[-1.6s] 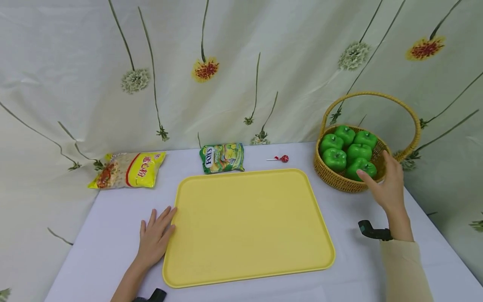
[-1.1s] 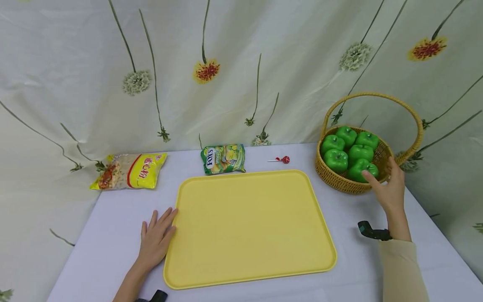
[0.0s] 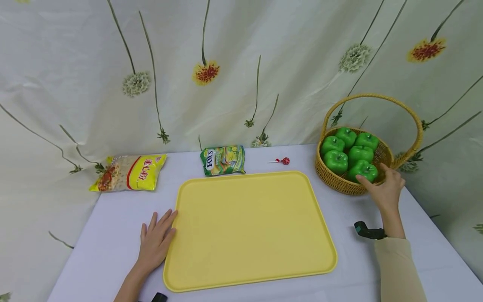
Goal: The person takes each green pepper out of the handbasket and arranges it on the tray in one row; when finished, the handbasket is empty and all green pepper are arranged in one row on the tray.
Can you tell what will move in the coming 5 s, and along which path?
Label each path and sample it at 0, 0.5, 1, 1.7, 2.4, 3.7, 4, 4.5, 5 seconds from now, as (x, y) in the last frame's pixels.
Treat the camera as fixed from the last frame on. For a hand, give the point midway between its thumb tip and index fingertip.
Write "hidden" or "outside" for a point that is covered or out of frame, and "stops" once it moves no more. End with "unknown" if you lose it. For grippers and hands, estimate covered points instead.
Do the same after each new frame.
green bell pepper: (363, 172) (363, 172) (362, 172) (360, 163) (347, 167) (269, 172) (218, 186) (188, 200) (180, 206)
right hand: (360, 168) (358, 169) (357, 169) (356, 160) (336, 164) (263, 169) (213, 182) (180, 196) (172, 201)

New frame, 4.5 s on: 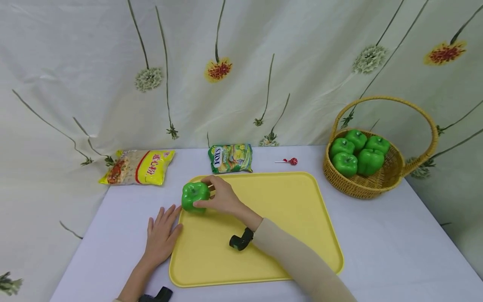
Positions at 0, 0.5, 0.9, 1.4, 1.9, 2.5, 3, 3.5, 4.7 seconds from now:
green bell pepper: (195, 197) (187, 202) stops
right hand: (188, 192) (180, 197) (181, 197) (180, 199) (192, 193) (292, 167) (346, 155) (345, 154) (336, 160)

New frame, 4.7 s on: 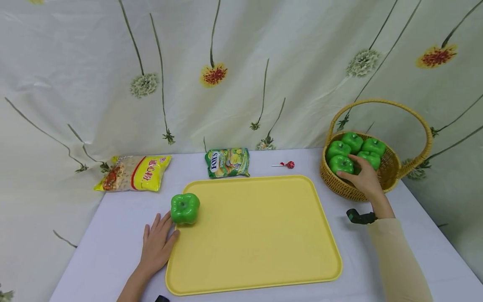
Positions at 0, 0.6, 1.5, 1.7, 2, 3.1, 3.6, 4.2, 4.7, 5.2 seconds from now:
green bell pepper: (341, 166) (341, 166) (343, 157) (328, 163) (284, 180) (222, 205) (215, 207) stops
right hand: (333, 162) (333, 163) (336, 154) (320, 159) (275, 176) (211, 203) (206, 205) (204, 206) (206, 204) (247, 190)

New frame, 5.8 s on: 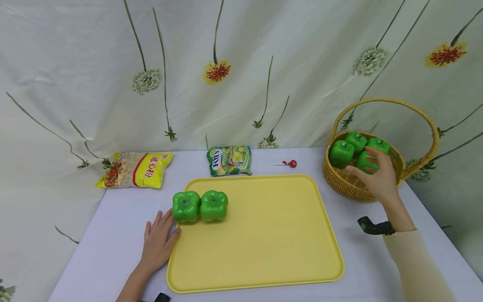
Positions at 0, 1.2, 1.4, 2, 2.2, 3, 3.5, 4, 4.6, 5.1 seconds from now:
green bell pepper: (367, 163) (367, 163) (367, 163) (369, 164) (369, 165) (370, 165) (371, 161) (360, 155) (299, 184) (257, 198)
right hand: (347, 157) (372, 152) (371, 152) (369, 154) (368, 154) (368, 157) (369, 154) (359, 150) (293, 179) (251, 195)

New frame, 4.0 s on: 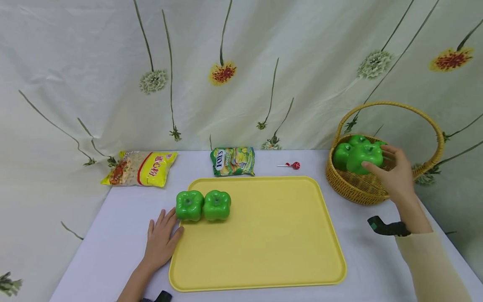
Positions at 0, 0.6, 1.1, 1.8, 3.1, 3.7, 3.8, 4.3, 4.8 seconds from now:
green bell pepper: (365, 158) (302, 185) (261, 199) (245, 204) stops
right hand: (362, 153) (297, 180) (254, 195) (239, 200) (236, 202) (236, 201) (238, 199) (285, 170) (346, 143)

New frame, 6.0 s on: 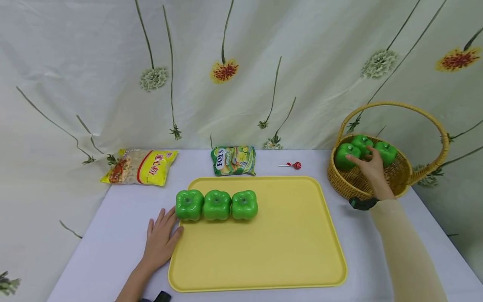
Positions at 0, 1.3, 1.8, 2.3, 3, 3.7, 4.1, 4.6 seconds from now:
green bell pepper: (347, 156) (347, 156) (352, 156) (357, 153) (301, 187) (277, 202) (273, 202) (271, 203)
right hand: (349, 149) (344, 153) (352, 153) (356, 151) (299, 185) (273, 199) (270, 201) (267, 201)

